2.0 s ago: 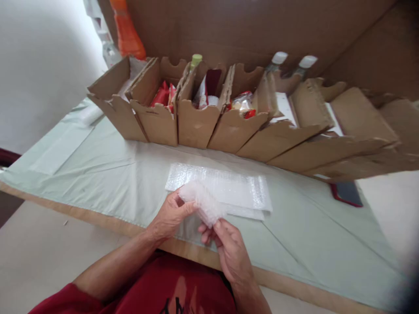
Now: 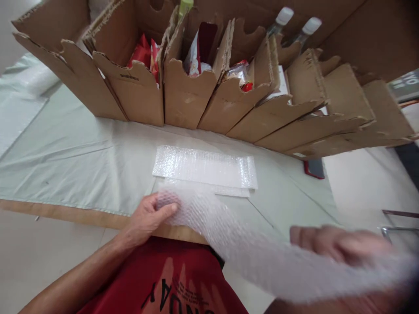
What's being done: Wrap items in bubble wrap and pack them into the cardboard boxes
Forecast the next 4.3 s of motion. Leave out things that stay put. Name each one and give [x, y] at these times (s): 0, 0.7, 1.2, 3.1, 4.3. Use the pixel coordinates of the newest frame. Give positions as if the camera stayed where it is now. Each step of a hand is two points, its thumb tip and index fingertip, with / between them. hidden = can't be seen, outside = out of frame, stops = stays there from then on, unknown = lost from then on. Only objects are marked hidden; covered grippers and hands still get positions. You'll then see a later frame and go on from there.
bubble wrap sheet: [262, 257] [215, 181] [211, 180] stops
bubble wrap sheet: [206, 67] [206, 67] [206, 67] hidden [220, 255]
left hand: [178, 202]/[180, 201] [192, 189]/[197, 167] [206, 204]/[212, 180] [209, 197]/[209, 179] [213, 276]/[208, 261]

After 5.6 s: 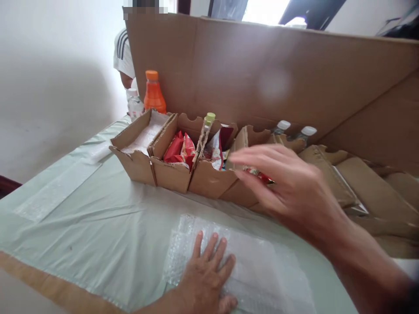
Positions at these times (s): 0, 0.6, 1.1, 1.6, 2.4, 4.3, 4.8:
bubble wrap sheet: [179, 165] [184, 141] [243, 285] outside [235, 276] [263, 303] [263, 303]
bubble wrap sheet: [145, 135] [145, 135] [145, 135] [145, 135] [145, 135] [233, 313] outside
left hand: [238, 304]/[235, 258] [241, 302]/[237, 251] [247, 290]/[233, 248] outside/[243, 286] [186, 241]/[188, 227] [211, 299]/[197, 290] unknown
right hand: [237, 173]/[225, 168] [206, 146]/[206, 153] outside/[272, 310] outside [300, 295]/[299, 288] outside/[275, 280] outside

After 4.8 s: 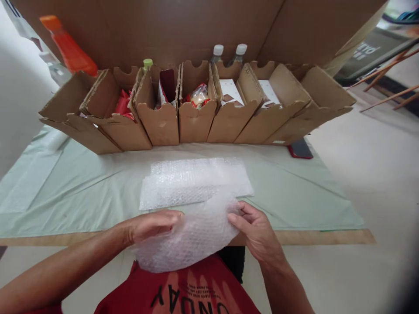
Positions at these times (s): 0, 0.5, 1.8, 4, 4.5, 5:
bubble wrap sheet: [195, 186] [195, 186] [159, 214] hidden hidden hidden
bubble wrap sheet: [190, 237] [200, 177] [202, 182] [38, 161] [47, 150] hidden
right hand: [231, 214]/[229, 210] [233, 178]/[237, 172] [207, 204]/[205, 194] unknown

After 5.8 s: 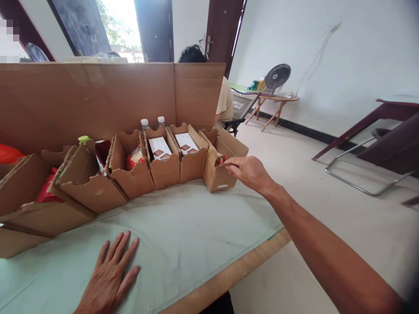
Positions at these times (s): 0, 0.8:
cardboard box with red snack packets: [223, 160] [194, 207]
left hand: [135, 265]/[139, 239] [155, 281]/[144, 241]
right hand: [227, 166]/[221, 167] [244, 180]/[240, 179]

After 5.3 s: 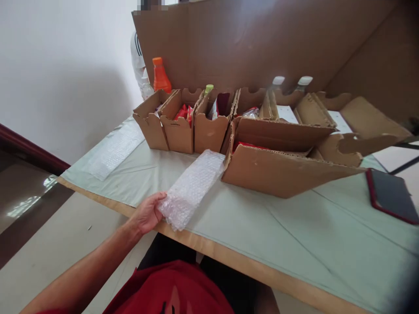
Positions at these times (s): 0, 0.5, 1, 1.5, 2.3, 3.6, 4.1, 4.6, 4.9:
bubble wrap sheet: [193, 188] [191, 196] [189, 198] [193, 201] [198, 201] [196, 190] [197, 184] [196, 190] [198, 188]
left hand: [169, 194]/[169, 193] [177, 216]/[177, 197] [167, 208]/[172, 199] [177, 205]/[181, 193] [200, 206]/[202, 189] [185, 188]/[184, 195] [185, 188]/[187, 183] [182, 195]/[190, 194] [187, 193]/[192, 184]

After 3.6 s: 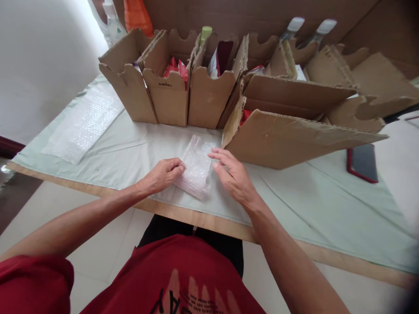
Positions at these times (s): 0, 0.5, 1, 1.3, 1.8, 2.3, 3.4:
bubble wrap sheet: [196, 167] [196, 161] [196, 167] [197, 165] [195, 163] [198, 175] [279, 109]
cardboard box with red snack packets: [298, 125] [298, 125] [298, 125] [298, 125] [298, 125] [298, 125] [300, 143]
left hand: [184, 167]/[182, 173] [184, 166]/[184, 160] [180, 174]/[188, 171] [186, 172]/[190, 161] [186, 160]/[187, 154] [197, 181]/[191, 158] [244, 138]/[266, 135]
right hand: [212, 163]/[203, 155] [189, 190]/[185, 183] [202, 177]/[198, 169] [197, 181]/[192, 176] [197, 176]/[194, 169] [202, 187]/[195, 185] [290, 107]/[290, 108]

